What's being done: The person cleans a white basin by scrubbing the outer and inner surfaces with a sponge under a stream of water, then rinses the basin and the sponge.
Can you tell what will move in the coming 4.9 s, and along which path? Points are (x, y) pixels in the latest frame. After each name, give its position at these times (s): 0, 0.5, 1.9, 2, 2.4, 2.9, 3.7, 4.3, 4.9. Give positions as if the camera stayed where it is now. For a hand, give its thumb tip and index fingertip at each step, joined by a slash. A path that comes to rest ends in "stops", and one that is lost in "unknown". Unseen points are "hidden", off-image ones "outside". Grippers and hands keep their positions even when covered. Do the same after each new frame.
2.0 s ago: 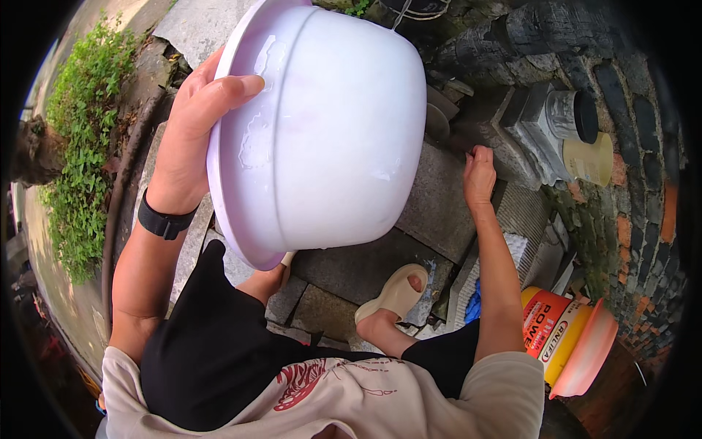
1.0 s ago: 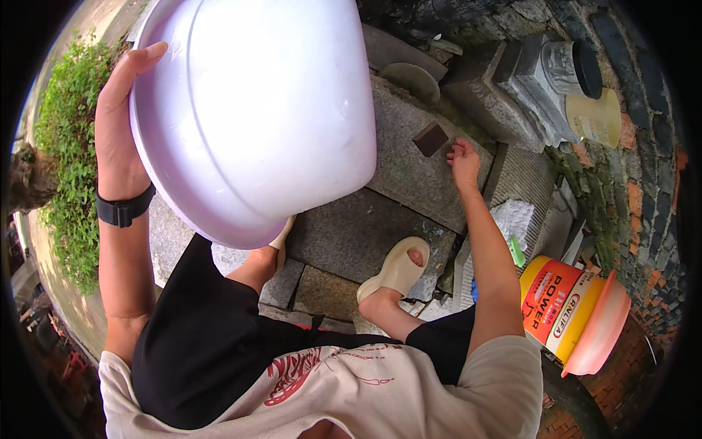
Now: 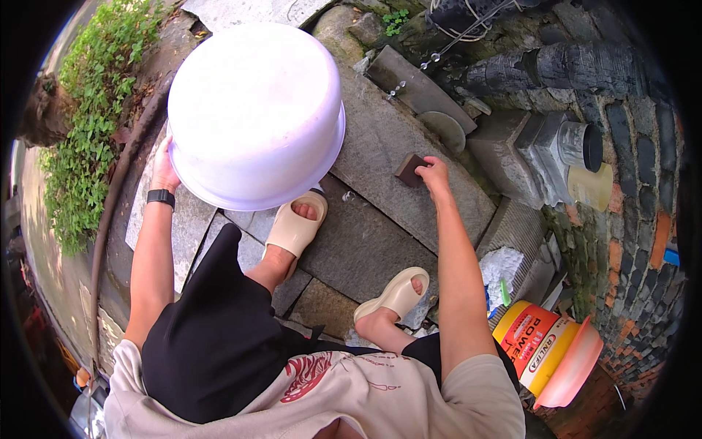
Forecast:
white-lilac plastic basin: (256, 116) (292, 168) (307, 173) (306, 173) (305, 173) (306, 172) (314, 176) stops
dark brown sponge: (411, 169) (405, 111) (393, 66) (391, 65) (400, 64) (402, 63) (416, 41) (425, 42) (429, 62)
left hand: (172, 135)/(189, 130) (218, 152)/(231, 155) (232, 142)/(245, 147) (231, 143)/(243, 148) (229, 141)/(242, 148) (230, 139)/(243, 147) (239, 70)/(246, 65) (421, 22)/(429, 36) (440, 43)/(442, 43)
right hand: (416, 169)/(424, 158) (424, 105)/(414, 105) (417, 55)/(416, 46) (413, 50)/(409, 46) (432, 52)/(412, 47) (428, 44)/(426, 36) (433, 41)/(417, 36) (416, 56)/(430, 33) (443, 54)/(449, 39)

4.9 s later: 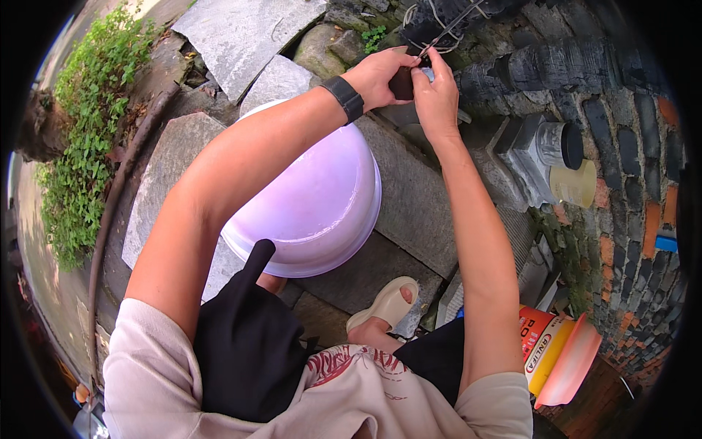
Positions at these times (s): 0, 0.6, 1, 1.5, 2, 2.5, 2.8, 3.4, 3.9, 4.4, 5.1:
dark brown sponge: (404, 80) (399, 86) (388, 75) (407, 73) (398, 73) (389, 74) (420, 53) (400, 63) (418, 79) (390, 67) (414, 69)
left hand: (420, 59)/(422, 59) (429, 53)/(415, 69) (415, 55)/(412, 62) (431, 58)/(428, 61) (428, 45)/(410, 62) (415, 67)/(409, 58) (429, 69)/(435, 54) (419, 42)/(415, 49) (417, 66)/(427, 58) (402, 30)/(414, 53) (419, 47)/(425, 64)
right hand: (423, 70)/(430, 54) (469, 177)/(459, 171) (457, 226)/(447, 218) (450, 232)/(441, 227) (449, 233)/(440, 229) (450, 232)/(441, 227) (450, 232)/(441, 228) (451, 233)/(441, 230) (448, 164)/(449, 141) (404, 70)/(400, 62) (443, 71)/(441, 32)

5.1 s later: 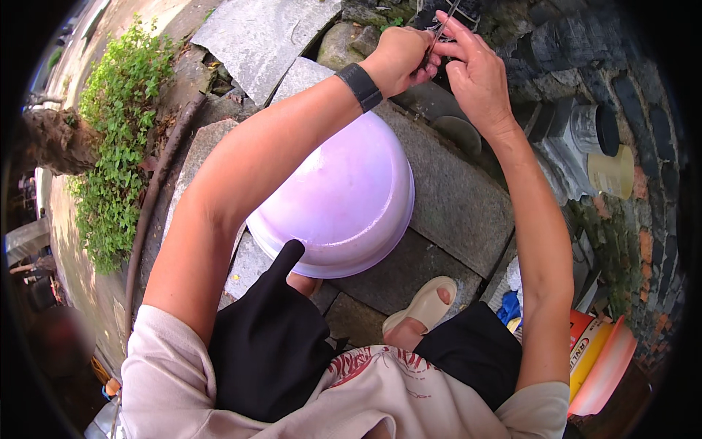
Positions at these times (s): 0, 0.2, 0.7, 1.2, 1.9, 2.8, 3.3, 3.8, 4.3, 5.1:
white-lilac plastic basin: (331, 194) (331, 194) (331, 194) (331, 194) (331, 194) (331, 194) (346, 171) (363, 164) (373, 161) (374, 159)
dark brown sponge: (428, 57) (431, 58) (438, 61) (428, 43) (430, 44) (437, 67) (434, 92) (383, 141) (440, 83) (424, 59)
left hand: (430, 33)/(438, 50) (441, 34)/(437, 55) (455, 35)/(465, 45) (436, 19)/(434, 37) (431, 39)/(421, 10) (235, 137)/(223, 131) (262, 162)/(280, 165) (282, 152)/(297, 153) (287, 144)/(304, 148) (287, 144)/(303, 147)
right hand: (456, 55)/(446, 14) (469, 54)/(456, 32) (446, 57)/(449, 44) (450, 61)/(449, 35) (457, 28)/(424, 25) (430, 50)/(412, 57) (440, 80)/(429, 73) (389, 142)/(379, 111) (429, 95)/(428, 72) (411, 67)/(409, 49)

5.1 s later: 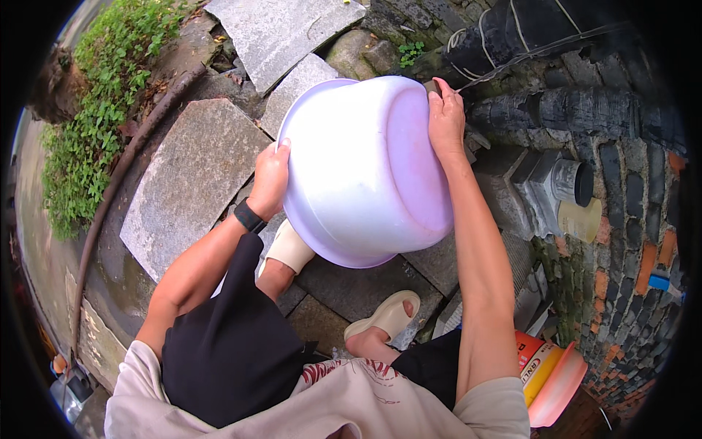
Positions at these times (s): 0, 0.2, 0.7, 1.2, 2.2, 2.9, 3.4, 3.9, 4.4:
white-lilac plastic basin: (365, 171) (354, 170) (371, 169) (362, 156) (363, 170) (372, 177) (358, 170) (351, 171) (344, 174)
dark brown sponge: (434, 89) (354, 98) (448, 92) (444, 96) (372, 148) (436, 103) (454, 129) (426, 140) (367, 159)
left hand: (283, 140)/(297, 147) (273, 141)/(287, 150) (282, 132)/(295, 145) (258, 93)/(301, 98) (304, 117)/(311, 116) (292, 144)/(299, 133) (274, 150)/(282, 144) (267, 172)/(269, 170) (333, 150)/(325, 110)
right hand: (421, 94)/(422, 77) (375, 99)/(372, 78) (427, 96)/(431, 81) (439, 98)/(446, 83) (379, 154)/(372, 133) (423, 105)/(428, 94) (471, 120)/(449, 111) (435, 131)/(429, 122) (369, 168)/(377, 140)

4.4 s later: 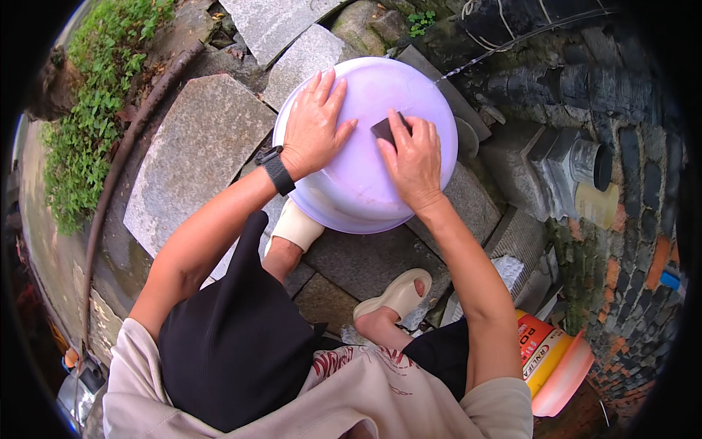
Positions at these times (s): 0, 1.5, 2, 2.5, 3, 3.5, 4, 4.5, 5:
dark brown sponge: (389, 130) (432, 181) (417, 207) (407, 197) (399, 201) (373, 196) (366, 179) (398, 81) (432, 55)
left hand: (353, 119)/(344, 76) (353, 109)/(346, 76) (351, 111)/(346, 78) (346, 109)/(345, 79) (347, 109)/(348, 79) (341, 108)/(343, 80) (331, 107)/(327, 77) (335, 113)/(319, 84) (312, 106)/(306, 92)
right hand: (392, 140)/(401, 110) (417, 194)/(431, 170) (414, 218)/(400, 198) (408, 210)/(390, 192) (398, 215)/(384, 194) (384, 208)/(373, 181) (380, 187)/(372, 155) (400, 96)/(399, 70) (423, 56)/(430, 40)

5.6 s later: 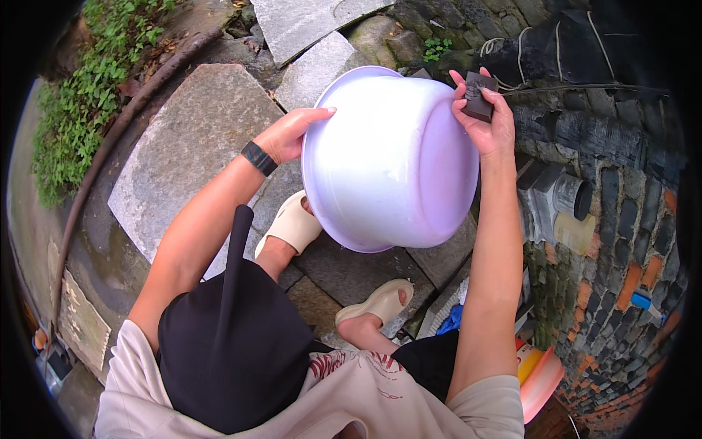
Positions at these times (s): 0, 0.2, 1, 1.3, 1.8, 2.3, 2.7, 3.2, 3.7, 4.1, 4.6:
white-lilac plastic basin: (391, 159) (397, 161) (415, 162) (431, 148) (440, 157) (455, 159) (446, 161) (445, 162) (448, 166) (452, 175) (460, 168)
dark brown sponge: (479, 97) (479, 95) (516, 110) (500, 155) (490, 117) (514, 117) (498, 109) (457, 141) (450, 96) (473, 89) (445, 176)
left hand: (330, 111)/(339, 119) (342, 112)/(351, 119) (380, 109)/(386, 98) (403, 120)/(399, 80) (407, 139)/(403, 91) (420, 153)/(418, 102) (417, 152)/(415, 101) (414, 151)/(414, 98) (410, 158)/(413, 108) (416, 168)/(419, 116) (456, 156)/(451, 119)
right hand: (480, 88)/(470, 74) (487, 71)/(480, 74) (522, 95)/(517, 82) (495, 161)/(509, 128) (480, 134)/(482, 97) (524, 96)/(514, 90) (480, 130)/(494, 96) (461, 151)/(475, 104) (453, 112)/(462, 82) (464, 103)/(474, 80) (427, 187)/(443, 138)

